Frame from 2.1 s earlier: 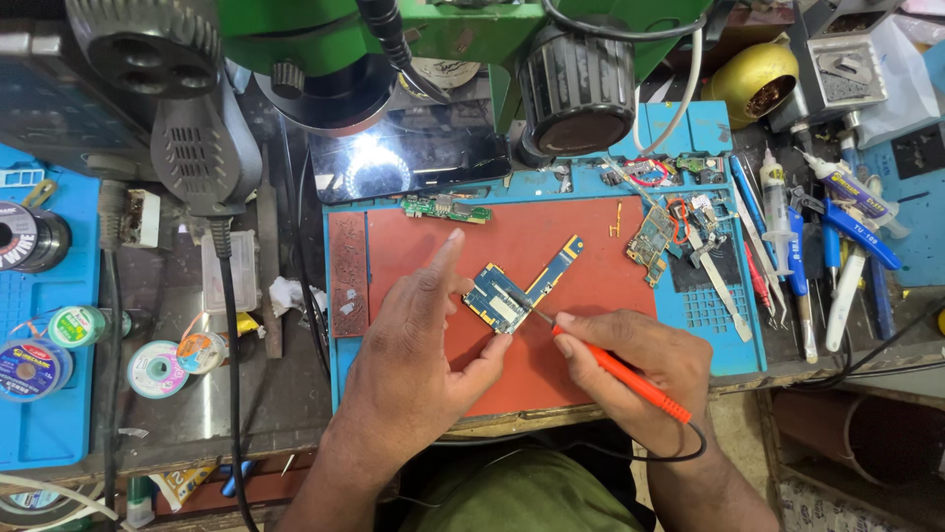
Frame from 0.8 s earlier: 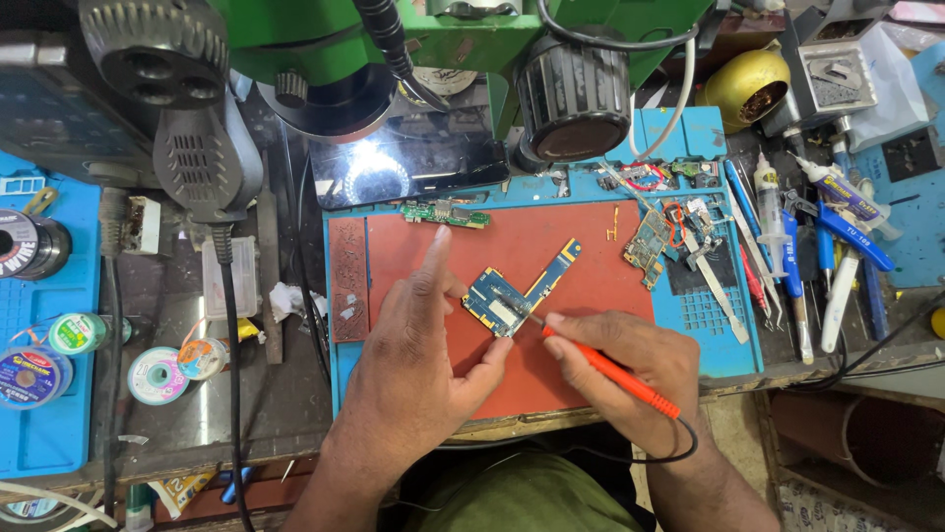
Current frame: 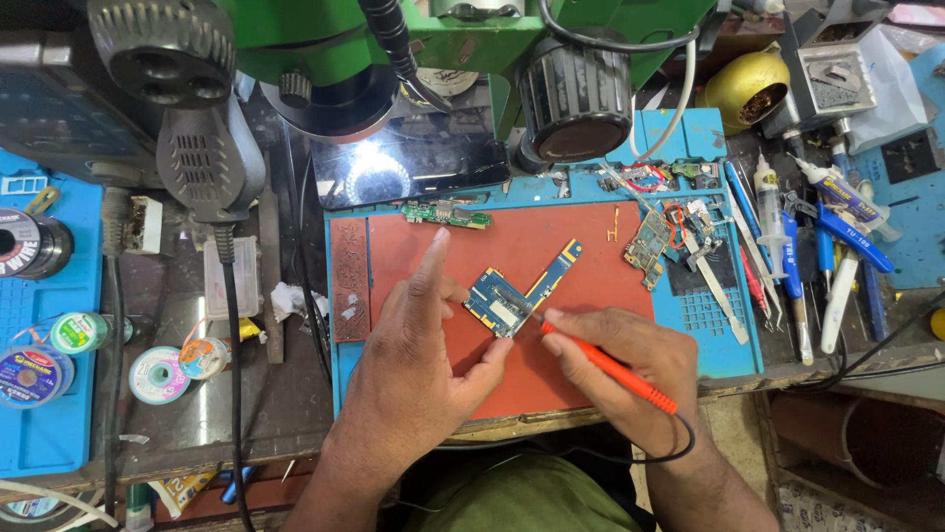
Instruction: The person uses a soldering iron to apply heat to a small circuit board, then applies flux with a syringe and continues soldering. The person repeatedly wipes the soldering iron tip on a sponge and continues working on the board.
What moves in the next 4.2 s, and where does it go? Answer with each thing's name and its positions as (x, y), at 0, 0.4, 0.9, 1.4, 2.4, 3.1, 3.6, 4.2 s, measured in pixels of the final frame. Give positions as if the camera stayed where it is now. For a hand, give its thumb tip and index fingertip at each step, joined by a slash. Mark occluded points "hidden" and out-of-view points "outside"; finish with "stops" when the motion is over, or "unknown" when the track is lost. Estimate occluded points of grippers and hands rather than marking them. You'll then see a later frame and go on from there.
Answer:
right hand: (553, 343)/(555, 311) (552, 344)/(552, 310) (554, 347)/(554, 320) (551, 347)/(551, 320) (545, 352)/(544, 328) (550, 349)/(550, 325) (546, 351)/(546, 323) (549, 350)/(545, 318)

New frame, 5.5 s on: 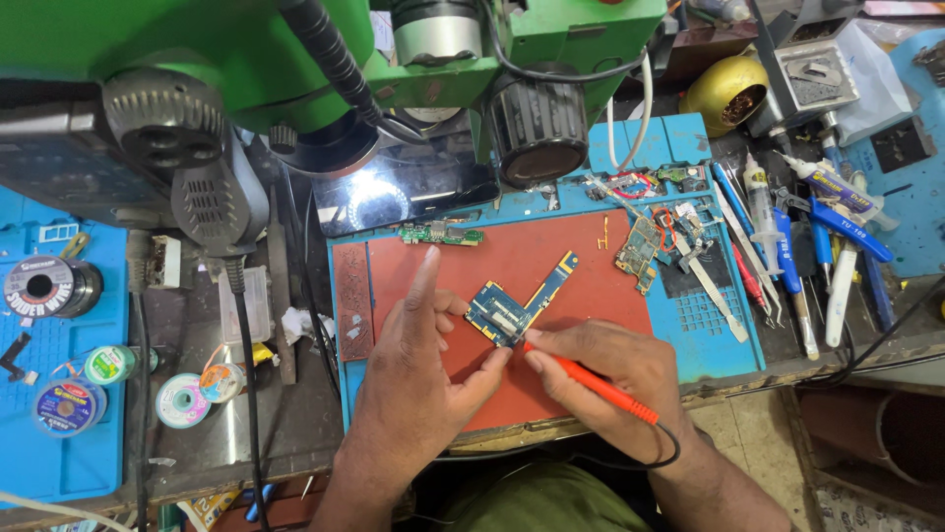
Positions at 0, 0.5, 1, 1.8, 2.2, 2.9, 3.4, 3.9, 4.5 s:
orange-handled soldering iron: (588, 381) (587, 379) (587, 376) (588, 374) (587, 371) (579, 379) (584, 370) (577, 375) (652, 347)
right hand: (538, 364)/(535, 335) (535, 359)/(534, 332) (540, 358)/(535, 326) (540, 356)/(536, 320) (541, 356)/(536, 315) (531, 363)/(527, 332) (535, 355)/(533, 317) (526, 360)/(524, 325) (614, 322)/(599, 305)

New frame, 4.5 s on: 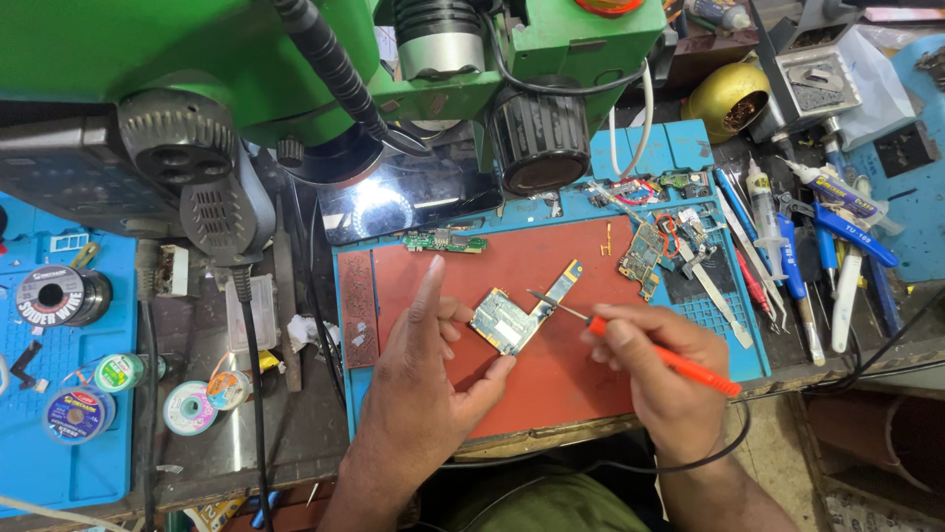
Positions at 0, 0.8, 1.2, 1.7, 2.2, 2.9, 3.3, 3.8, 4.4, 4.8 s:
orange-handled soldering iron: (657, 353) (679, 312) (873, 288) (785, 131) (787, 112) (792, 113) (783, 135) (889, 223) (851, 331) (842, 348)
blue L-shaped circuit board: (512, 319) (514, 319) (508, 318) (507, 318) (505, 317) (505, 318) (505, 316) (504, 316) (496, 318) (493, 316)
left hand: (506, 366)/(433, 257) (502, 366)/(433, 260) (497, 363)/(430, 255) (492, 358)/(424, 249) (492, 358)/(427, 253) (490, 359)/(423, 251) (490, 357)/(421, 251) (490, 357)/(423, 250) (482, 358)/(413, 251) (479, 359)/(408, 252)
right hand: (618, 328)/(603, 311) (685, 293)/(652, 291) (834, 234)/(814, 241) (750, 116)/(760, 112) (745, 105)/(757, 100) (747, 110)/(758, 101) (748, 129)/(748, 116) (858, 188)/(843, 188) (829, 318)/(820, 302) (801, 348)/(824, 325)

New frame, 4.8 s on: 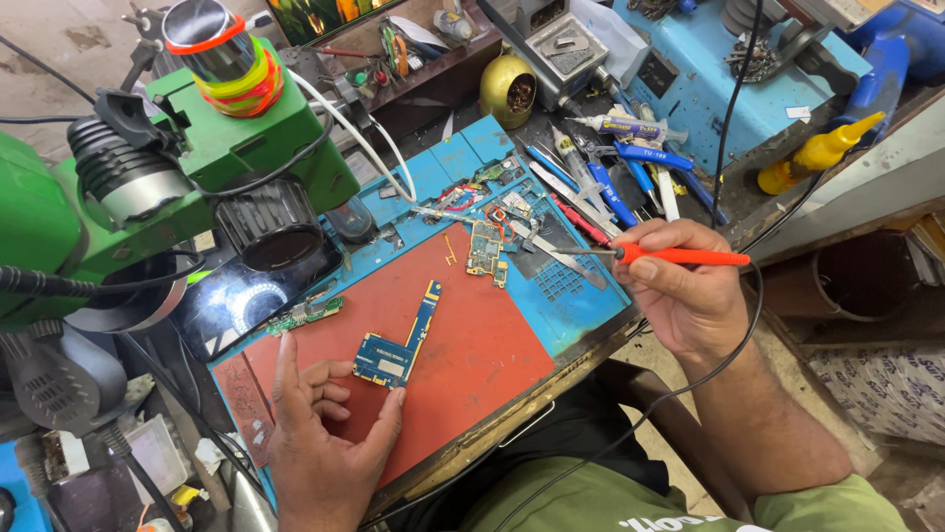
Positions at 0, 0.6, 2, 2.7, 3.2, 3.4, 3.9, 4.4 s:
orange-handled soldering iron: (672, 256) (580, 97) (550, 87) (551, 103) stops
right hand: (646, 269)/(651, 243) (545, 89)/(551, 84) (517, 85)/(527, 80) (527, 106)/(518, 93) (523, 104)/(519, 92) (523, 105)/(523, 92) (529, 109)/(518, 102) (524, 104)/(517, 93)

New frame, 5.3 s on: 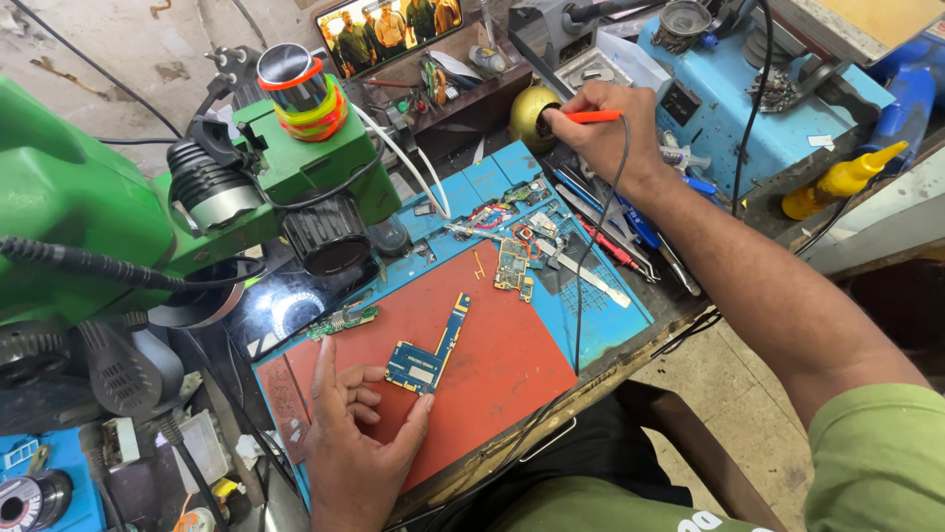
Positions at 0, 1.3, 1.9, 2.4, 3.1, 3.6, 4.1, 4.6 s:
orange-handled soldering iron: (588, 117) (581, 136) (586, 133) (586, 123) (593, 132) (668, 162) (678, 277) (661, 308)
right hand: (549, 114)/(563, 113) (564, 142)/(557, 129) (572, 140)/(565, 131) (561, 125)/(572, 117) (571, 133)/(573, 124) (634, 162)/(635, 150) (677, 274)/(659, 269) (647, 316)/(645, 299)

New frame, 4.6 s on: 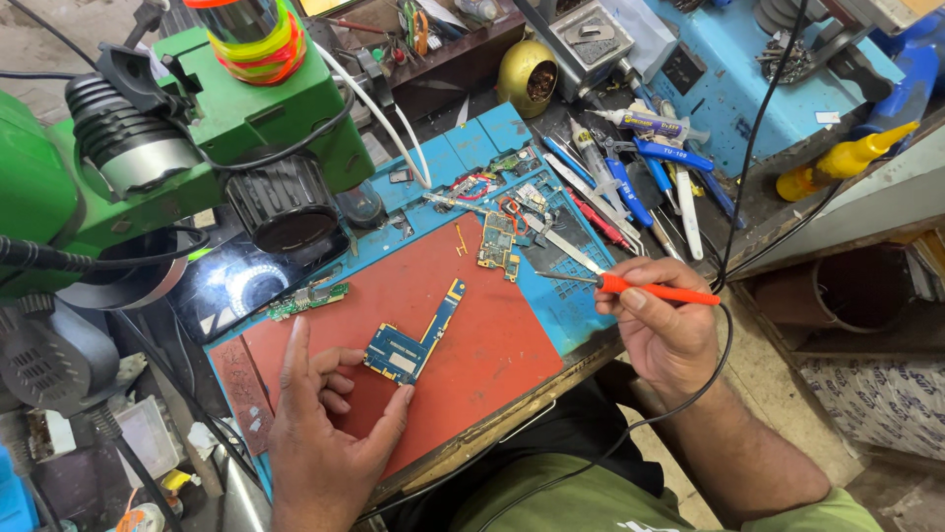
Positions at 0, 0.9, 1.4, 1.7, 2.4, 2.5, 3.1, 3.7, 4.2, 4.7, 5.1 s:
orange-handled soldering iron: (650, 290) (620, 335) (545, 389) (533, 392) (507, 406) (508, 405) (506, 403) (501, 401) (653, 306) (637, 186) (723, 220)
clear flux syringe: (595, 164) (595, 164) (595, 164) (595, 164) (595, 164) (595, 164) (595, 164) (595, 164) (599, 168) (603, 172) (639, 186)
left hand: (404, 396)/(296, 318) (420, 394)/(308, 315) (425, 394)/(310, 311) (423, 395)/(313, 312) (426, 397)/(315, 313) (424, 395)/(314, 314) (424, 395)/(313, 314) (426, 396)/(312, 313) (415, 400)/(307, 321) (413, 398)/(309, 318) (431, 397)/(316, 312)
right hand: (634, 297)/(634, 280) (580, 338)/(590, 317) (501, 369)/(485, 351) (479, 381)/(475, 357) (458, 391)/(450, 367) (457, 392)/(448, 367) (454, 389)/(449, 365) (449, 389)/(443, 363) (602, 267)/(596, 249) (589, 192)/(617, 163) (664, 191)/(692, 188)

